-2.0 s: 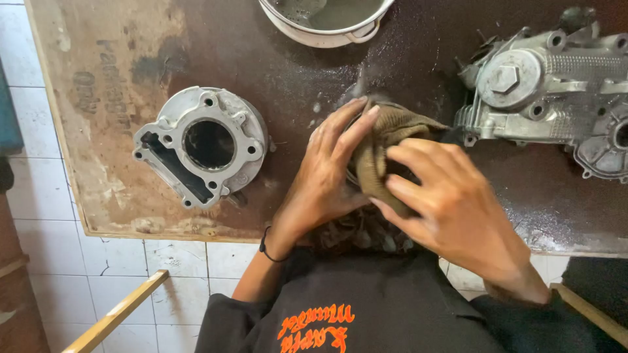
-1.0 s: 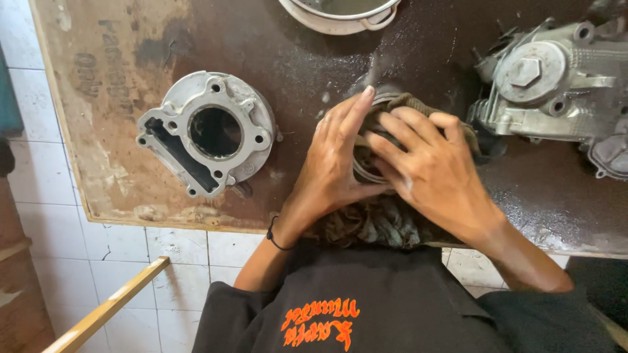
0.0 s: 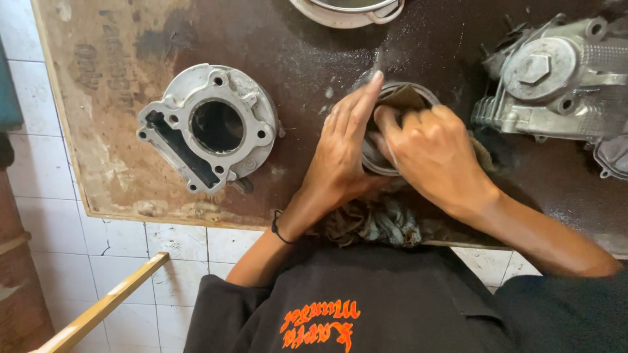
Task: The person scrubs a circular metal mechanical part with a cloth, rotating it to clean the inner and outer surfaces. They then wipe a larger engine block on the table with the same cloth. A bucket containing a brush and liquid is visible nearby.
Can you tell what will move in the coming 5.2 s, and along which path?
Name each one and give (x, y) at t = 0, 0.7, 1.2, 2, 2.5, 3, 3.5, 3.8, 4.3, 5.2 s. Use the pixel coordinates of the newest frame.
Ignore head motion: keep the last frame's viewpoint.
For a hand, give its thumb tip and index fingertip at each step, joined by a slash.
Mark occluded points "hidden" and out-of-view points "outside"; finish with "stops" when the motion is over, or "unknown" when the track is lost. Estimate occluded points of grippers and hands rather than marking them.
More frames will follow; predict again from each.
olive-brown ribbed cloth: (412, 113) (425, 109) (415, 128) (439, 148) (447, 156) (443, 151) (437, 152) (423, 152) (425, 152) (420, 159)
left hand: (401, 174)/(371, 81) (402, 176)/(373, 87) (408, 173)/(370, 88) (402, 168)/(373, 89) (391, 149)/(371, 88) (409, 169)/(377, 88) (377, 172)/(370, 85) (362, 165)/(372, 125) (354, 153)/(359, 136) (363, 161)/(385, 77)
right hand: (381, 140)/(396, 122) (409, 133)/(425, 107) (386, 132)/(385, 121) (391, 198)/(402, 161) (387, 199)/(379, 151) (412, 186)/(400, 158) (403, 189)/(395, 152) (416, 189)/(404, 156) (390, 176)/(387, 153) (398, 181)/(390, 159)

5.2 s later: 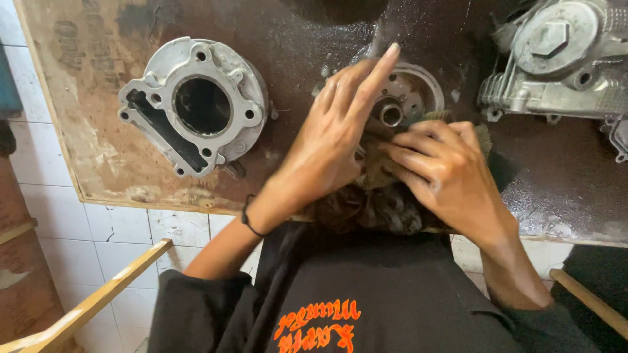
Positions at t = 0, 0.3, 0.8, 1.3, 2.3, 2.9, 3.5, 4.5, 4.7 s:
round metal flywheel rotor: (396, 111) (401, 121) (394, 117) (400, 117) (403, 115) (403, 119) (408, 119) (405, 117) (405, 115)
olive-brown ribbed cloth: (422, 147) (416, 151) (424, 151) (428, 154) (393, 132) (408, 106) (432, 101) (390, 138) (418, 142)
left hand: (361, 149)/(385, 56) (385, 157)/(392, 64) (383, 138)/(361, 73) (385, 142)/(365, 79) (392, 149)/(367, 83) (398, 163)/(366, 89) (398, 163)/(369, 88) (404, 162)/(366, 86) (396, 153)/(364, 81)
right hand: (398, 170)/(390, 147) (406, 172)/(399, 154) (391, 173)/(385, 150) (372, 163)/(374, 141) (377, 128)/(391, 123) (394, 98)/(410, 102) (413, 84)/(430, 94) (381, 137)/(390, 121) (398, 176)/(390, 152)

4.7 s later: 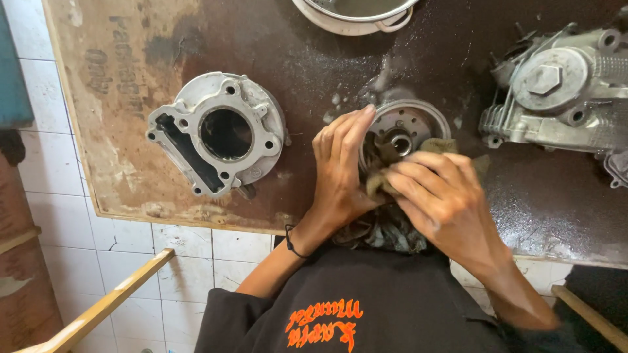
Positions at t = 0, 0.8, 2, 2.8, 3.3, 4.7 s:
round metal flywheel rotor: (404, 143) (399, 141) (398, 137) (399, 130) (388, 177) (402, 153)
olive-brown ribbed cloth: (417, 167) (415, 172) (447, 108) (438, 163) (432, 133) (411, 170)
left hand: (397, 177)/(367, 114) (404, 183)/(368, 115) (389, 183)/(370, 168) (399, 181)/(377, 153) (398, 151)/(380, 155) (402, 163)/(388, 148)
right hand: (399, 198)/(391, 177) (437, 183)/(418, 175) (440, 131)/(460, 137) (439, 169)/(428, 155) (433, 131)/(434, 120) (406, 162)/(429, 159)

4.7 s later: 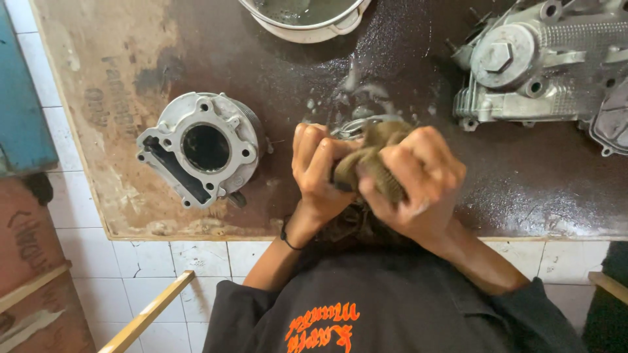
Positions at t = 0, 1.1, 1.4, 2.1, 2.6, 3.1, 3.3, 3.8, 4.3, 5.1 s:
round metal flywheel rotor: (365, 147) (370, 159) (359, 159) (370, 158) (354, 150) (361, 156) (372, 162) (371, 159) (360, 146) (363, 157)
olive-brown ribbed cloth: (375, 162) (408, 155) (390, 148) (391, 157) (404, 141) (418, 140) (396, 155) (404, 154) (407, 139) (384, 160)
left hand: (368, 157)/(351, 144) (369, 148)/(355, 144) (355, 159)/(341, 143) (366, 143)/(358, 137) (358, 142)/(337, 134) (359, 145)/(340, 140) (361, 153)/(365, 137) (386, 144)/(379, 134) (369, 131)/(352, 127) (363, 145)/(365, 131)
right hand: (369, 154)/(391, 149) (398, 141)/(402, 141) (377, 140)/(380, 135) (375, 143)/(397, 145) (396, 132)/(401, 134) (412, 128)/(409, 126) (382, 137)/(392, 140) (393, 143)/(409, 143) (401, 126)/(403, 126) (371, 147)/(386, 143)

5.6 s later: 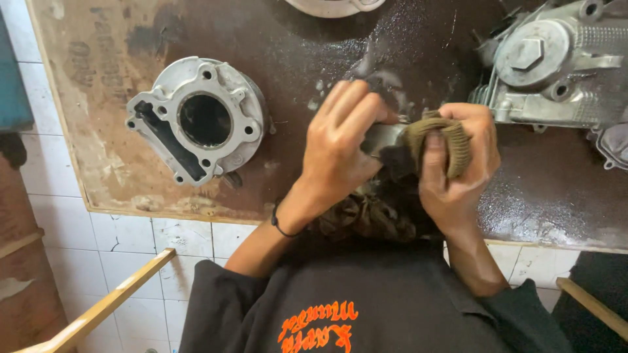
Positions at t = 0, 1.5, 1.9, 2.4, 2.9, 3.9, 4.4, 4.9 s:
round metal flywheel rotor: (391, 139) (387, 159) (366, 155) (370, 151) (383, 129) (376, 140) (385, 163) (392, 172)
olive-brown ribbed cloth: (435, 144) (439, 145) (428, 147) (498, 169) (582, 194) (462, 156) (446, 172) (448, 182)
left hand: (385, 133)/(382, 119) (390, 151)/(379, 137) (370, 148)/(348, 136) (355, 153)/(370, 123) (384, 133)/(399, 104) (378, 135)/(375, 119) (395, 156)/(387, 146) (402, 160)/(400, 149)
right hand: (430, 130)/(442, 129) (431, 132)/(430, 133) (415, 140)/(422, 140) unknown

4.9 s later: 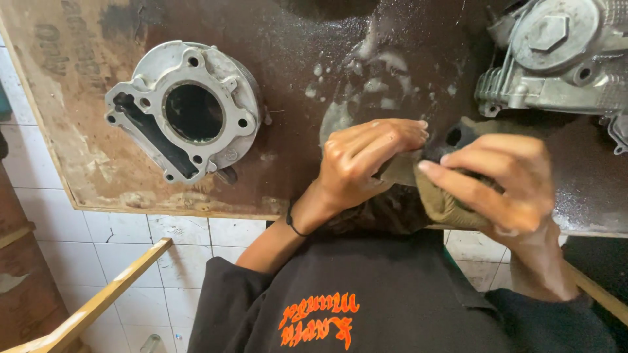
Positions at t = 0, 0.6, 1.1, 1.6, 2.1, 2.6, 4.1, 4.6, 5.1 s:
round metal flywheel rotor: (402, 165) (418, 169) (415, 163) (378, 141) (391, 132) (391, 141) (390, 146) (388, 144) (396, 144)
olive-brown ribbed cloth: (463, 176) (471, 179) (508, 146) (461, 155) (462, 160) (447, 169) (459, 171) stops
left hand: (413, 151)/(412, 140) (430, 156)/(428, 151) (413, 150)/(417, 138) (376, 135)/(373, 114) (399, 118)/(395, 102) (397, 125)/(392, 109) (398, 134)/(391, 118) (396, 134)/(383, 119) (401, 135)/(393, 121)
right hand: (437, 181)/(430, 165) (452, 181)/(453, 169) (515, 145)/(514, 133) (406, 165)/(418, 142) (431, 155)/(434, 139) (412, 179)/(415, 157) (420, 196)/(419, 177) (415, 193)/(415, 170) (422, 194)/(423, 171)

